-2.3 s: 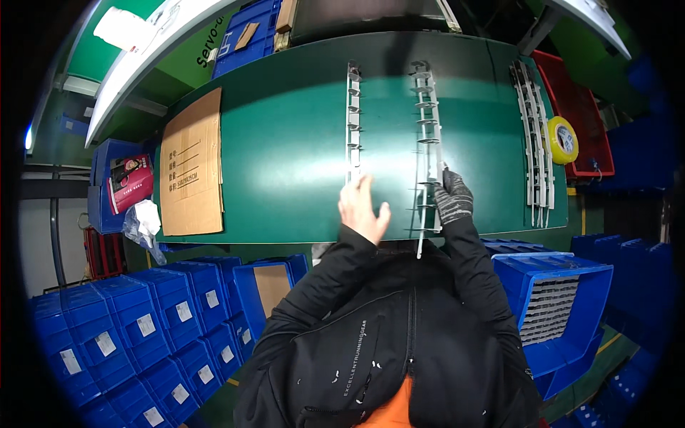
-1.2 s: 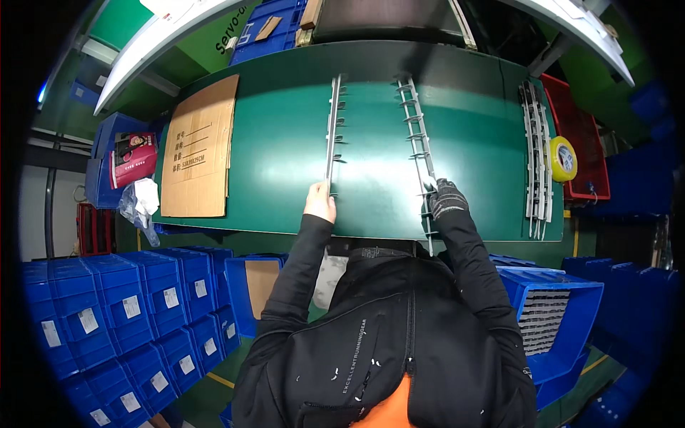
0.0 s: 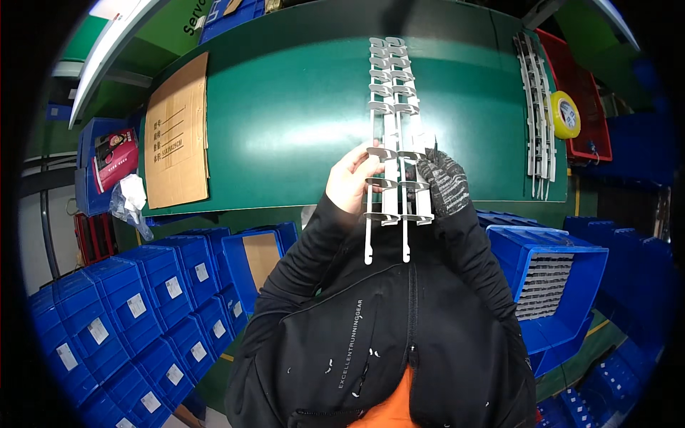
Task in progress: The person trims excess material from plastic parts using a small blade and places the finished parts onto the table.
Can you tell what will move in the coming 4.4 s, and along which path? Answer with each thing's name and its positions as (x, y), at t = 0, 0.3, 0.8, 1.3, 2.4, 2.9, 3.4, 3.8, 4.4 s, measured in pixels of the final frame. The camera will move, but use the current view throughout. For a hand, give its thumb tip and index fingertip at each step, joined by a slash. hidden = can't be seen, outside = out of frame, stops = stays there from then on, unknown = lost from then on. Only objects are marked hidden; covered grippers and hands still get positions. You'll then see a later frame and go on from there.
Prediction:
gray finned plastic strip: (382, 127) (382, 126) (383, 126) (386, 109) (506, 103) (518, 107) stops
gray finned plastic strip: (409, 127) (409, 126) (411, 126) (394, 106) (514, 104) (526, 108) stops
small dark trimming blade: (436, 147) (436, 144) (439, 141) hidden hidden (445, 174) (451, 174) (451, 170) (456, 170)
left hand: (373, 156)/(377, 142) (372, 153)/(378, 140) (377, 154)/(381, 139) (390, 161)/(386, 149) (513, 114)/(499, 99) (454, 79)/(437, 57) (356, 72)/(329, 56) (269, 186)/(253, 198) (303, 113)/(284, 94)
right hand: (420, 161)/(414, 156) (421, 159)/(415, 153) (426, 153)/(420, 148) (403, 159)/(415, 139) (435, 186)/(435, 180) (444, 182)/(445, 189) (450, 178)/(448, 182) (450, 173)/(448, 175) (455, 174)/(453, 175)

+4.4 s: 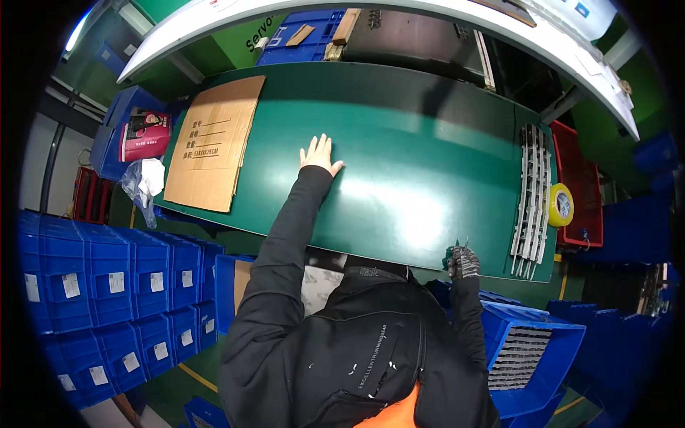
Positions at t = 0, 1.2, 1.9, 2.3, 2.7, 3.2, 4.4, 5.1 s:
gray finned plastic strip: (375, 18) (375, 18) (372, 18) (395, 23) (469, 39) (459, 60) (354, 168) (427, 221)
gray finned plastic strip: (462, 31) (462, 31) (462, 31) (462, 31) (468, 43) (462, 67) (408, 169) (408, 169)
small dark trimming blade: (457, 244) hidden hidden hidden hidden hidden (431, 226) (435, 210)
left hand: (338, 163)/(326, 140) (349, 76)/(353, 62) (353, 39)/(354, 28) (380, 43)/(383, 32) (451, 61)/(455, 52) (422, 86)/(420, 84) (345, 184)/(345, 178) (338, 221)/(349, 219)
right hand: (456, 248)/(453, 248) (478, 267)/(476, 264) (457, 287)/(454, 291) (459, 282)/(455, 287) (456, 280)/(454, 284) (467, 271)/(465, 274) (429, 233)/(420, 235) (437, 182)/(432, 184)

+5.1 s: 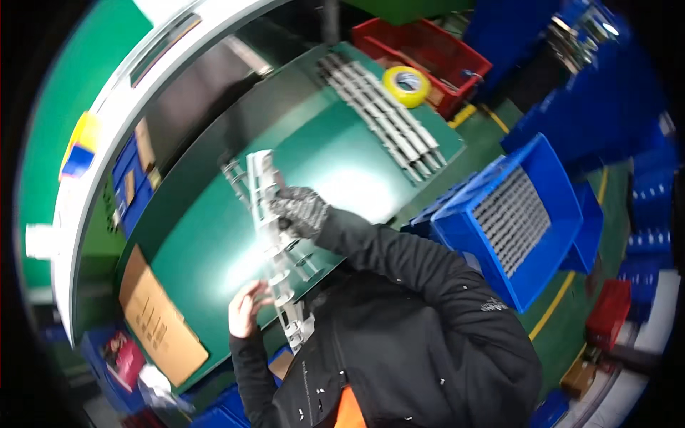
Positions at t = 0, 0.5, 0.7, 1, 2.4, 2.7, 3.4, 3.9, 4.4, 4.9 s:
gray finned plastic strip: (274, 251) (248, 286) (243, 291) (250, 289) (269, 270) (261, 258) (262, 264) (251, 264) (263, 256) (259, 257)
small dark trimming blade: (301, 216) (281, 210) (280, 232) (280, 234) (305, 175) (304, 162) (296, 236) (306, 211) (298, 204) (291, 228)
left hand: (252, 295)/(262, 283) (274, 286)/(285, 273) (269, 293)/(276, 273) (274, 290)/(277, 268) (277, 282)/(290, 265) (275, 292)/(283, 277) (281, 291)/(291, 274) (284, 281)/(287, 276) (296, 289)/(296, 286) (297, 278)/(292, 277)
right hand: (272, 203)/(274, 206) (285, 215)/(287, 225) (292, 227)/(297, 234) (292, 232)/(296, 232) (295, 196)/(284, 206) (308, 159)/(288, 177) (304, 236)/(305, 238) (305, 218)/(307, 223) (291, 228)/(291, 226) (302, 232)/(303, 228)

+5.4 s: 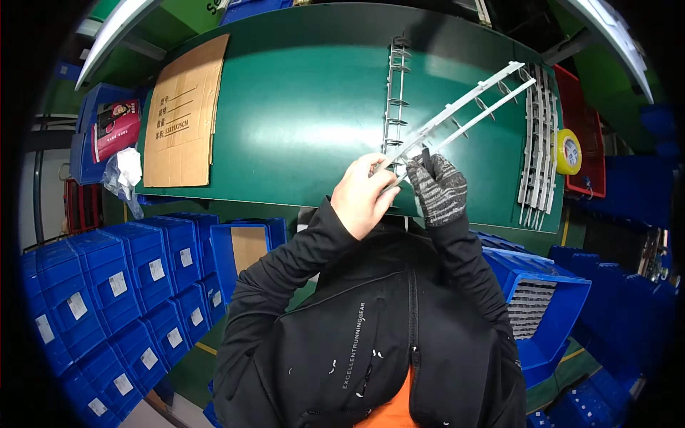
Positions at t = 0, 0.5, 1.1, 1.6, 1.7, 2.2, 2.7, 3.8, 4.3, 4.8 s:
gray finned plastic strip: (412, 152) (395, 135) (411, 125) (446, 126) (438, 114) (380, 111) (349, 111) (362, 110) stops
gray finned plastic strip: (395, 117) (395, 117) (395, 117) (395, 117) (395, 117) (395, 117) (395, 117) (273, 149) (336, 204) (333, 212)
small dark trimming blade: (426, 157) (399, 166) (427, 147) (450, 133) (435, 124) (378, 176) hidden hidden (386, 170) (385, 172)
left hand: (390, 192)/(390, 177) (361, 174)/(373, 176) (370, 167)/(366, 171) (377, 183)/(382, 163) (374, 185)/(381, 162) (344, 157)/(357, 155) (319, 157)/(325, 152) (179, 66)/(187, 48) (370, 143)/(377, 147) (372, 150)/(379, 160)
right hand: (420, 164)/(418, 166) (413, 173)/(406, 165) (433, 183)/(415, 208) (432, 144)/(423, 143) (421, 136)/(413, 137) (386, 183)/(387, 179) (374, 154)/(386, 143) (359, 196)/(362, 189) (398, 185)/(400, 179) (391, 186)/(392, 185)

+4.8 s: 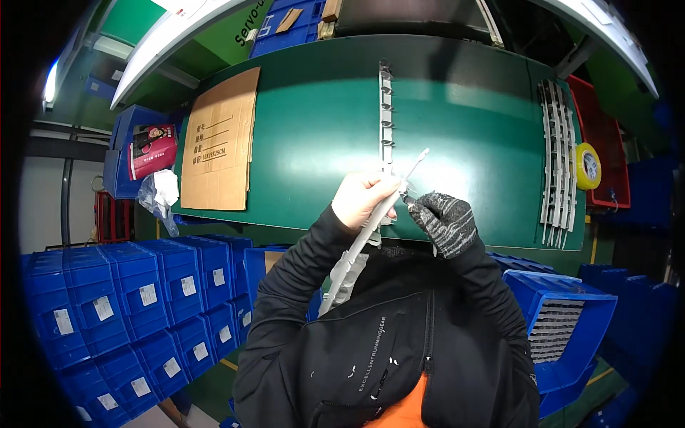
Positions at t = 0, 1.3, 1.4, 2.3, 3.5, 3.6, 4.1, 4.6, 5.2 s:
gray finned plastic strip: (362, 238) (370, 237) (369, 237) (373, 235) (346, 182) (366, 182) (392, 207) (378, 205) (377, 205)
small dark trimming blade: (409, 200) (409, 202) (409, 203) (418, 196) (430, 178) (451, 174) (463, 150) (407, 205) (436, 183)
left hand: (396, 180)/(403, 189) (401, 183)/(408, 191) (400, 184)/(407, 191) (401, 184)/(410, 192) (200, 194)/(219, 213) (217, 196)/(242, 219) (390, 180)/(409, 196) (380, 167)/(404, 181) (378, 170)/(401, 184)
right hand: (414, 213)/(416, 212) (414, 215)/(415, 210) (412, 216)/(413, 212) (425, 208)/(425, 211) (449, 169)/(439, 170) (465, 163)/(460, 166) (437, 162)/(429, 154) (415, 212)/(420, 210) (440, 197)/(439, 195)

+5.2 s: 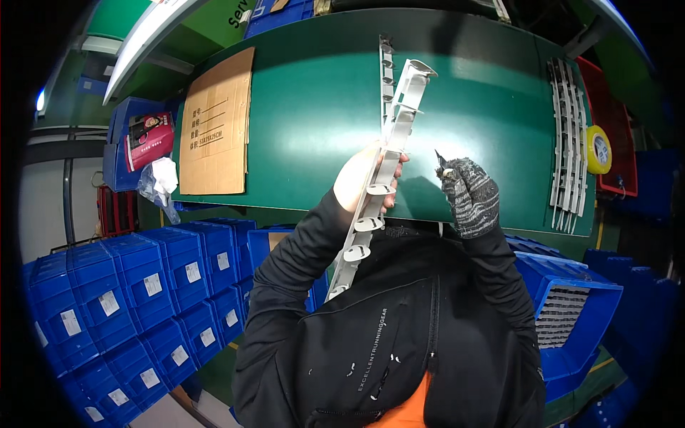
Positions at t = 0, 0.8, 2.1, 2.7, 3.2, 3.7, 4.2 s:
gray finned plastic strip: (378, 185) (398, 170) (411, 178) (452, 155) (457, 119) (453, 121) (449, 121)
small dark trimming blade: (441, 160) (424, 167) (452, 150) (514, 174) (443, 166) (430, 173) (428, 178)
left hand: (378, 147)/(403, 161) (398, 166)/(388, 176) (378, 129)/(373, 135) (362, 199)/(368, 207) (379, 185)/(395, 198) (403, 175)/(408, 187) (408, 175)/(414, 185)
right hand: (445, 176)/(445, 174) (435, 169)/(433, 170) (436, 163)/(435, 168) (552, 126)/(541, 114) (453, 172)/(446, 171) (445, 185)/(436, 176) (439, 195)/(437, 184)

